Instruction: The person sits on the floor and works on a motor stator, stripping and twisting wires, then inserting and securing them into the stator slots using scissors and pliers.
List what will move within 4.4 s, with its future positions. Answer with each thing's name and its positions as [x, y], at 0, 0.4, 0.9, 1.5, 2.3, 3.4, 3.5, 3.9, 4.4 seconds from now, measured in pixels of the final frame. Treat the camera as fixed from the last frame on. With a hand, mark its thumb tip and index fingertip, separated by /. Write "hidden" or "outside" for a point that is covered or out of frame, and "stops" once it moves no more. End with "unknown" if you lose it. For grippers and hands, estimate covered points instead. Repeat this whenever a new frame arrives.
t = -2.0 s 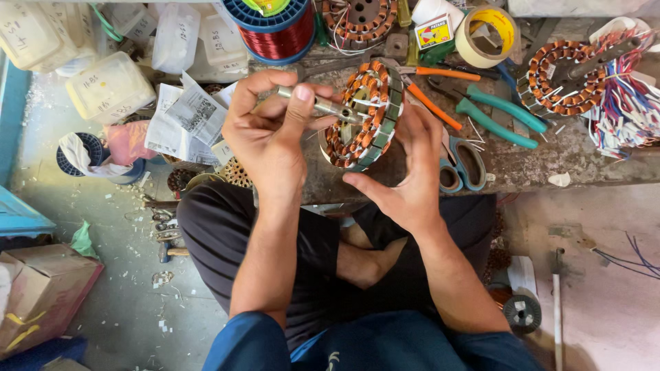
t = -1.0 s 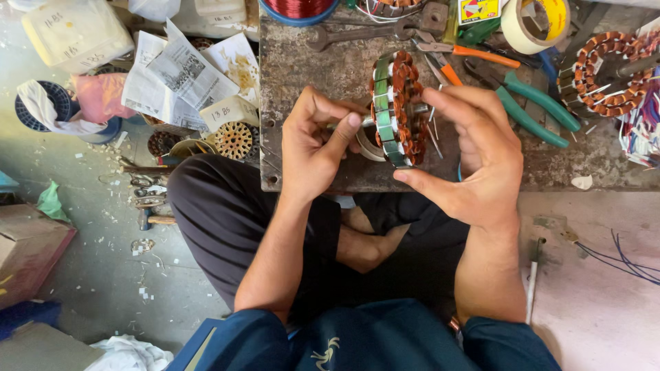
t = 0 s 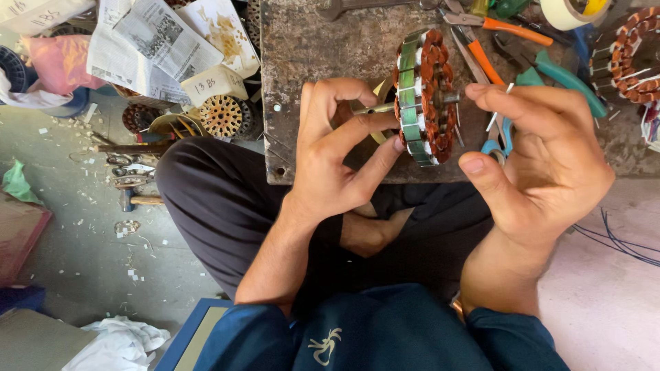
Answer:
copper-wound motor stator with green rim and shaft: [424, 98] [435, 100] [432, 67] [432, 67] [432, 67] [429, 100] [428, 101] [425, 95] [437, 109]
short white insulating sleeve: [500, 106] [501, 112] [504, 110] [349, 134] hidden hidden hidden hidden hidden
left hand: [400, 140]/[396, 121] [395, 134]/[388, 127] [374, 129]/[363, 128] [327, 169]/[318, 158] [362, 154]/[364, 146] [385, 125]/[383, 114] [390, 130]/[387, 112] [397, 129]/[388, 107] [402, 145]/[390, 115]
right hand: [462, 152]/[502, 93] [466, 145]/[502, 99] [468, 144]/[502, 104] [360, 163]/[355, 139] [383, 155]/[396, 149] [501, 103]/[500, 100] [479, 114]/[482, 100] [431, 126]/[448, 106] [515, 96]/[520, 103]

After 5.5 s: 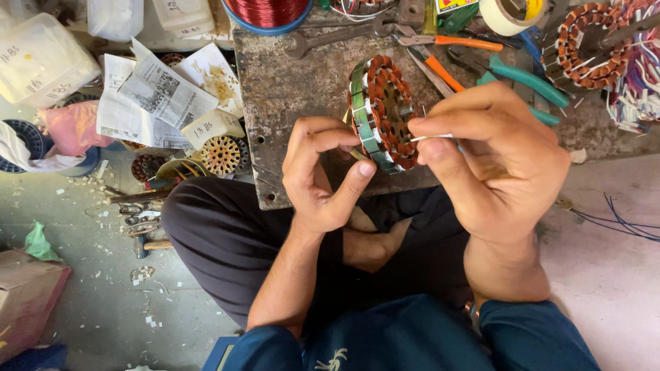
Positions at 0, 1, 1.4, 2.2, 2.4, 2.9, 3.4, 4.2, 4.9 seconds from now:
short white insulating sleeve: [431, 137] hidden hidden hidden hidden hidden hidden hidden [384, 130]
left hand: [371, 161]/[354, 138] [358, 148]/[354, 137] [356, 147]/[353, 134] [432, 254]/[416, 232] [408, 216]/[405, 209] [394, 195]/[385, 185] [378, 199]/[378, 190] [357, 179]/[351, 172] [354, 147]/[352, 137]
right hand: [433, 134]/[438, 118] [415, 150]/[420, 119] [487, 151]/[494, 145] [417, 215]/[427, 206] [413, 209]/[421, 205] [399, 205]/[411, 190] [405, 222]/[390, 199] [413, 156]/[425, 148] [408, 121]/[413, 114]

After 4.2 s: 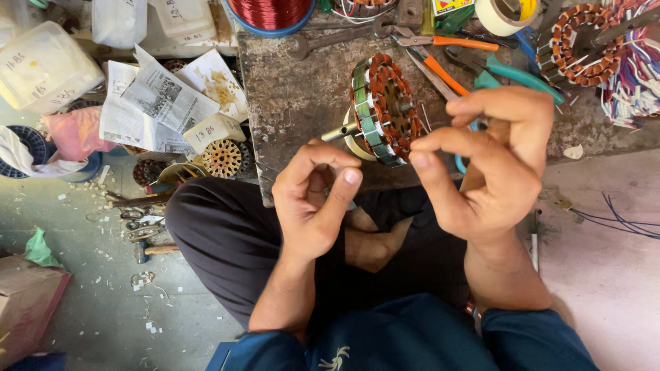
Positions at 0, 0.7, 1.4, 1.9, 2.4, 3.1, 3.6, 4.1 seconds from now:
left hand: [357, 173]/[351, 167] [353, 143]/[352, 133] [352, 142]/[352, 132] [353, 142]/[353, 133] [355, 141]/[354, 132] [359, 148]/[355, 134] [342, 139]/[338, 133] [355, 145]/[339, 122]
right hand: [411, 148]/[423, 139] [405, 115]/[410, 108] [388, 124]/[394, 110] [423, 121]/[436, 106] [401, 116]/[409, 112] [410, 120]/[418, 111] [393, 116]/[395, 110] [387, 116]/[389, 110]

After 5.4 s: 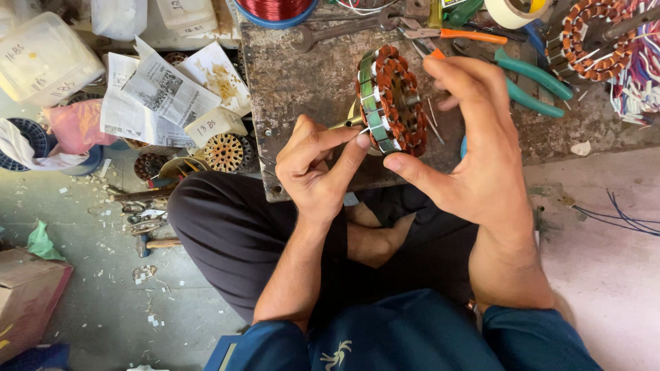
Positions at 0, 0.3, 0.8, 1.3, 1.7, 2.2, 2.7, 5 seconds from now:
copper-wound motor stator with green rim and shaft: [392, 102] [394, 103] [438, 126] [438, 103] [418, 100] [405, 94] [395, 97] [643, 294]
left hand: [364, 139]/[353, 130] [339, 139]/[310, 110] [404, 132]/[397, 117] [442, 83]/[441, 61] [430, 99]/[419, 78] [397, 122]/[389, 96] [414, 155]/[407, 110] [632, 306]/outside
right hand: [388, 160]/[435, 66] [387, 163]/[422, 78] [432, 210]/[489, 130] [440, 177]/[488, 131] [410, 163]/[453, 135] [409, 144]/[423, 143] [404, 144]/[417, 141] [563, 278]/[626, 294]

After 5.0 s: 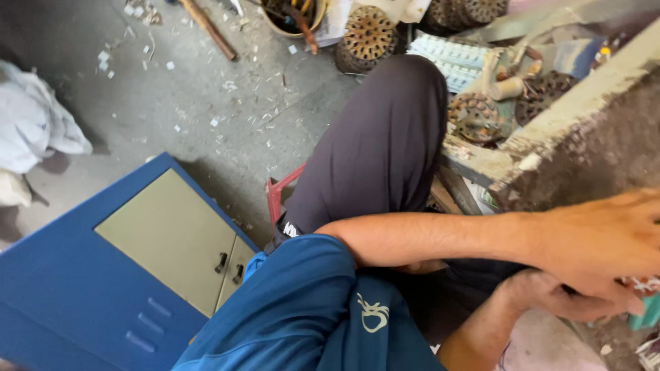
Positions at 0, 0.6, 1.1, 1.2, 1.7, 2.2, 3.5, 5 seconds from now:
copper-wound motor stator with green rim and shaft: [639, 285] [472, 121] [388, 133] [381, 134] [344, 142] [340, 142] [344, 147] [343, 149]
left hand: [627, 301]/outside [463, 181]/[471, 150] [385, 168]/[393, 146] [379, 169]/[386, 150] [352, 176]/[353, 162] [358, 176]/[354, 164] [358, 177]/[349, 160] [483, 246]/[483, 214]
right hand: [548, 279]/[629, 286] [444, 177]/[459, 172] [407, 185]/[417, 180] [402, 187]/[412, 182] [386, 179]/[380, 176] [378, 179]/[382, 166] [598, 111]/[608, 99] unknown

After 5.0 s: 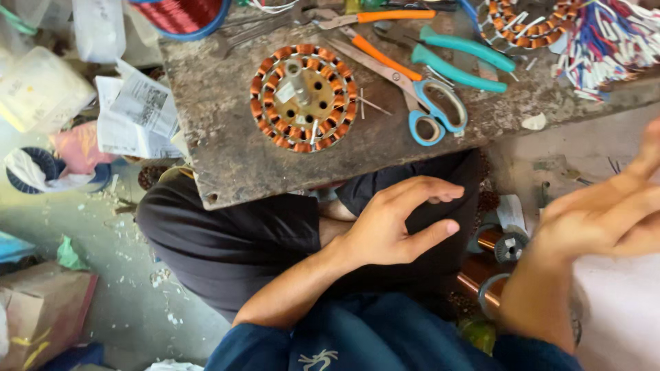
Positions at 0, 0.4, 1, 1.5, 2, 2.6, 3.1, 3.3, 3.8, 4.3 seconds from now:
red, white and black lead wire bunch: hidden [369, 201] [350, 181] [346, 200] [371, 189] [311, 223] [314, 231] [303, 235] [321, 232] [346, 198]
left hand: [452, 226]/[457, 190] [351, 181]/[383, 166] [334, 194]/[360, 195] [290, 195]/[278, 176] [249, 212]/[228, 182] [283, 198]/[316, 182] [254, 199]/[288, 198] [272, 195]/[295, 200] [319, 193]/[338, 200] [340, 202]/[355, 203]

